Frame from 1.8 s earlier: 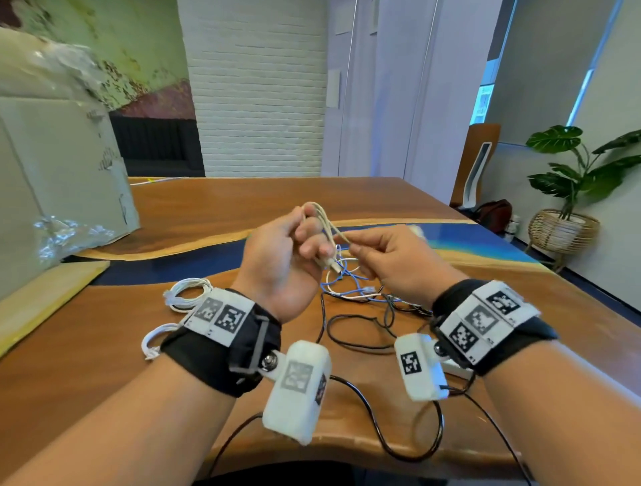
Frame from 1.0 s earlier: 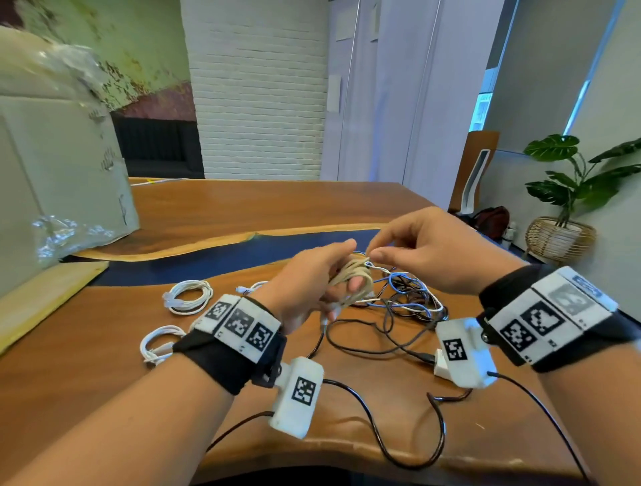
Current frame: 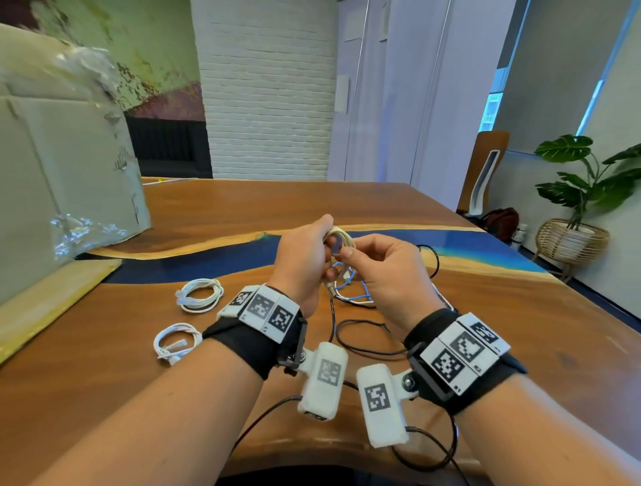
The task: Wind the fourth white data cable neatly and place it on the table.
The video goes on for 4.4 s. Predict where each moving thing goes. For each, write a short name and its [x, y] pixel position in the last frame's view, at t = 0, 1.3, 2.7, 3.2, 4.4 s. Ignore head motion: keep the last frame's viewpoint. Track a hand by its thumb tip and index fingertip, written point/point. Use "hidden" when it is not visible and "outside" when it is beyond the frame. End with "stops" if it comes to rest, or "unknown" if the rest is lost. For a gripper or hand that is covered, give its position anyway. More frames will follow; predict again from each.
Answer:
off-white data cable: [342, 240] [356, 248] [345, 220] [358, 206] [378, 226]
left hand: [330, 220]/[334, 245] [342, 235]/[347, 251] [323, 187]/[329, 205] [349, 199]/[347, 206] [370, 210]/[373, 215]
right hand: [342, 248]/[339, 251] [339, 265]/[349, 257] [355, 232]/[346, 226] [357, 227]/[356, 224] [389, 233]/[395, 213]

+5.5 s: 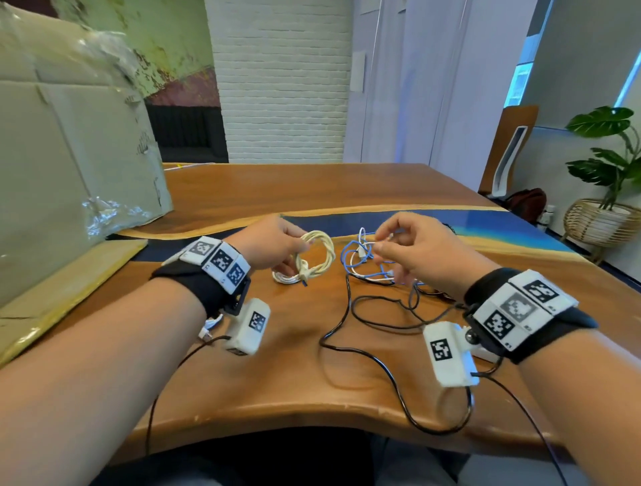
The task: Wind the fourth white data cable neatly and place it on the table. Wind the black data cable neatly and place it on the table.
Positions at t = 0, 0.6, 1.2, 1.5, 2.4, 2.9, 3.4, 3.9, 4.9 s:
off-white data cable: [314, 255] [285, 293] [296, 296] [303, 298] stops
black data cable: [386, 369] [386, 369] [386, 369] [475, 405] [431, 263] [535, 229] [522, 215] [496, 241] [453, 202]
left hand: [307, 245]/[316, 250] [279, 277]/[278, 278] [407, 285]/[396, 287] [435, 391]/[443, 386] [376, 228]/[374, 245] [410, 299]/[409, 299] [446, 215]/[474, 219] [446, 217]/[444, 234] [359, 203]/[379, 228]
right hand: [374, 242]/[379, 241] [443, 262]/[447, 267] [463, 224]/[464, 232] [488, 234]/[488, 242] [521, 288]/[527, 277] [573, 185]/[560, 205] [486, 198]/[478, 212] [483, 244]/[474, 258] [488, 190]/[477, 210]

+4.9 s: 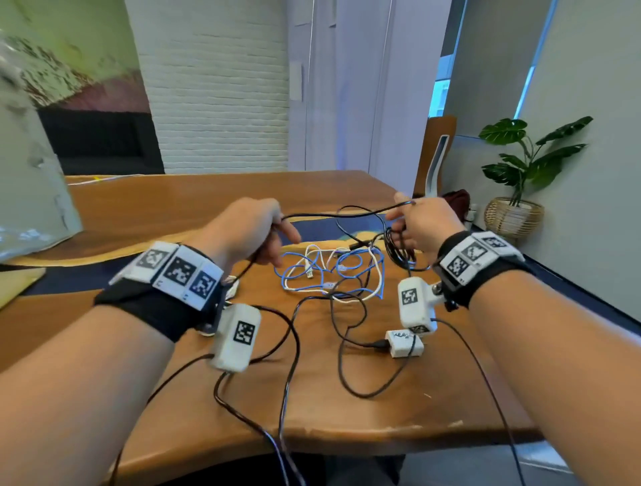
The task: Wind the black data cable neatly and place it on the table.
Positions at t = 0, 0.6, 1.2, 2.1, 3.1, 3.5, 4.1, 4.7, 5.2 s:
black data cable: [351, 214] [412, 199] [416, 195] [331, 189] [294, 219] [274, 275] [307, 238] [294, 265] [289, 246]
left hand: [272, 217]/[295, 241] [376, 222]/[380, 202] [339, 212]/[335, 191] [286, 169]/[310, 175] [276, 213]/[301, 232] [264, 197]/[272, 177] [285, 206]/[324, 212] [280, 244]/[291, 260] [261, 213]/[291, 216]
right hand: [398, 198]/[389, 217] [387, 126]/[380, 151] [381, 150]/[375, 161] [366, 211]/[345, 212] [352, 223]/[328, 212] [285, 292]/[287, 304] [324, 224]/[304, 219] [311, 252]/[309, 267] [304, 254]/[284, 267]

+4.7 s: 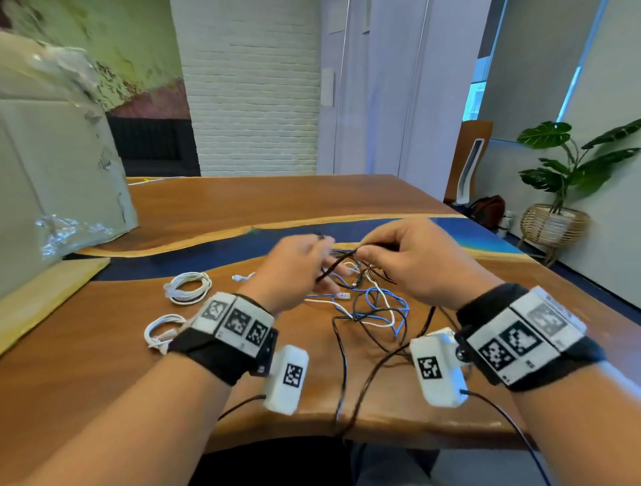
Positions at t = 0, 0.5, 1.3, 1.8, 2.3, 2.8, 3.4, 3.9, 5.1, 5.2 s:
black data cable: [340, 261] [337, 243] [352, 266] [333, 260] [338, 224] [331, 220] [319, 227] [337, 247] [354, 257] [354, 262]
left hand: [326, 241]/[335, 256] [314, 211]/[342, 214] [355, 227]/[355, 250] [351, 265]/[314, 272] [325, 214]/[306, 242] [307, 189]/[334, 186] [321, 231]/[324, 238] [328, 209]/[330, 233] [369, 231]/[348, 268] [366, 229]/[353, 265]
right hand: [359, 248]/[357, 262] [349, 251]/[331, 262] [351, 277]/[349, 282] [367, 229]/[367, 233] [371, 235]/[367, 229] [358, 238]/[342, 243] [328, 264]/[321, 275] [350, 212]/[341, 228] [361, 244]/[367, 252] [366, 241]/[372, 252]

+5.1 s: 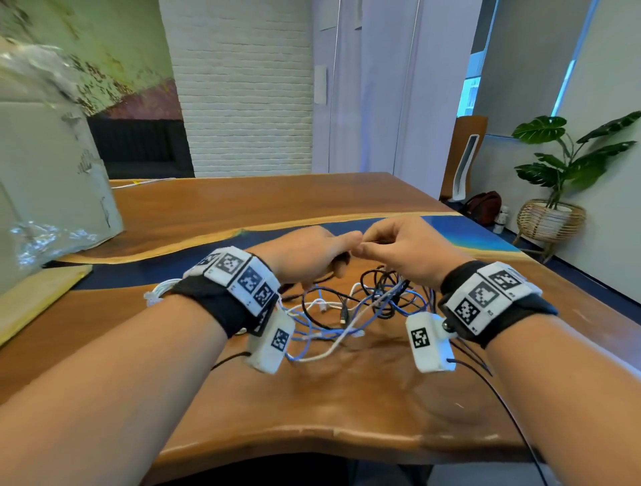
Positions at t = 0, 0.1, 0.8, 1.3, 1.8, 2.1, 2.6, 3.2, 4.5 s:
black data cable: [343, 263] [342, 268] [301, 181] [326, 152] [342, 189] [347, 232] [326, 189] [292, 203] [319, 182]
blue cable: [346, 319] [346, 319] [349, 265] [354, 327] [384, 319] [385, 320] [378, 332] [385, 312] [389, 312]
white USB cable: [335, 326] [335, 326] [345, 280] [350, 344] [372, 341] [368, 348] [362, 350] [375, 329] [377, 338]
left hand: [358, 234]/[336, 274] [354, 233]/[340, 271] [271, 143]/[285, 163] [292, 106]/[310, 125] [334, 195]/[344, 216] [360, 201]/[355, 234] [328, 174]/[326, 191] [282, 191]/[291, 200] [311, 168]/[319, 178]
right hand: [349, 248]/[356, 256] [355, 244]/[362, 257] [423, 263]/[417, 258] [373, 256]/[377, 277] [382, 222]/[382, 241] [365, 236]/[360, 238] [361, 253]/[363, 260] [389, 251]/[401, 269] [371, 271]/[395, 252]

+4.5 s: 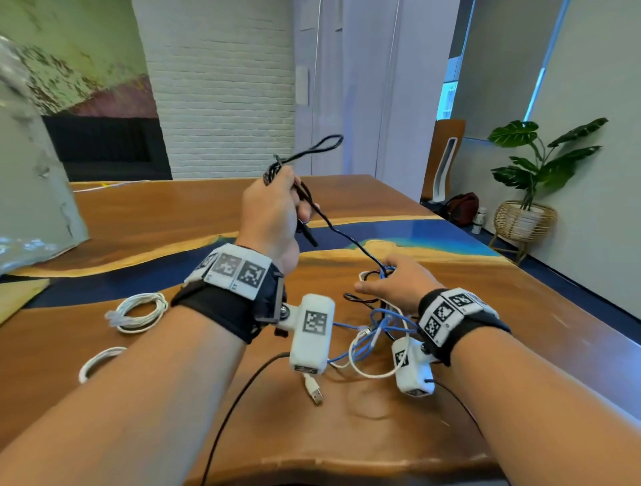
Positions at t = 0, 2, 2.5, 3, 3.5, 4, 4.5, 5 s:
black data cable: [298, 190] [346, 222] [352, 224] [321, 220] [340, 231] [334, 189] [350, 203] [345, 207]
blue cable: [373, 329] [342, 239] [340, 248] [324, 233] [393, 250] [348, 303] stops
white USB cable: [361, 353] [328, 269] [331, 273] [310, 263] [347, 292] stops
left hand: [288, 176]/[297, 188] [310, 234]/[297, 239] [328, 232]/[315, 245] [291, 221]/[289, 237] [307, 246]/[313, 239] [298, 166]/[293, 180] [300, 179]/[318, 204] [360, 216]/[351, 240]
right hand: [354, 282]/[378, 261] [394, 202]/[388, 210] [381, 190]/[377, 197] [403, 196]/[407, 204] [454, 185]/[458, 204] [427, 184]/[434, 202] [421, 204]/[406, 188] [366, 179]/[359, 161]

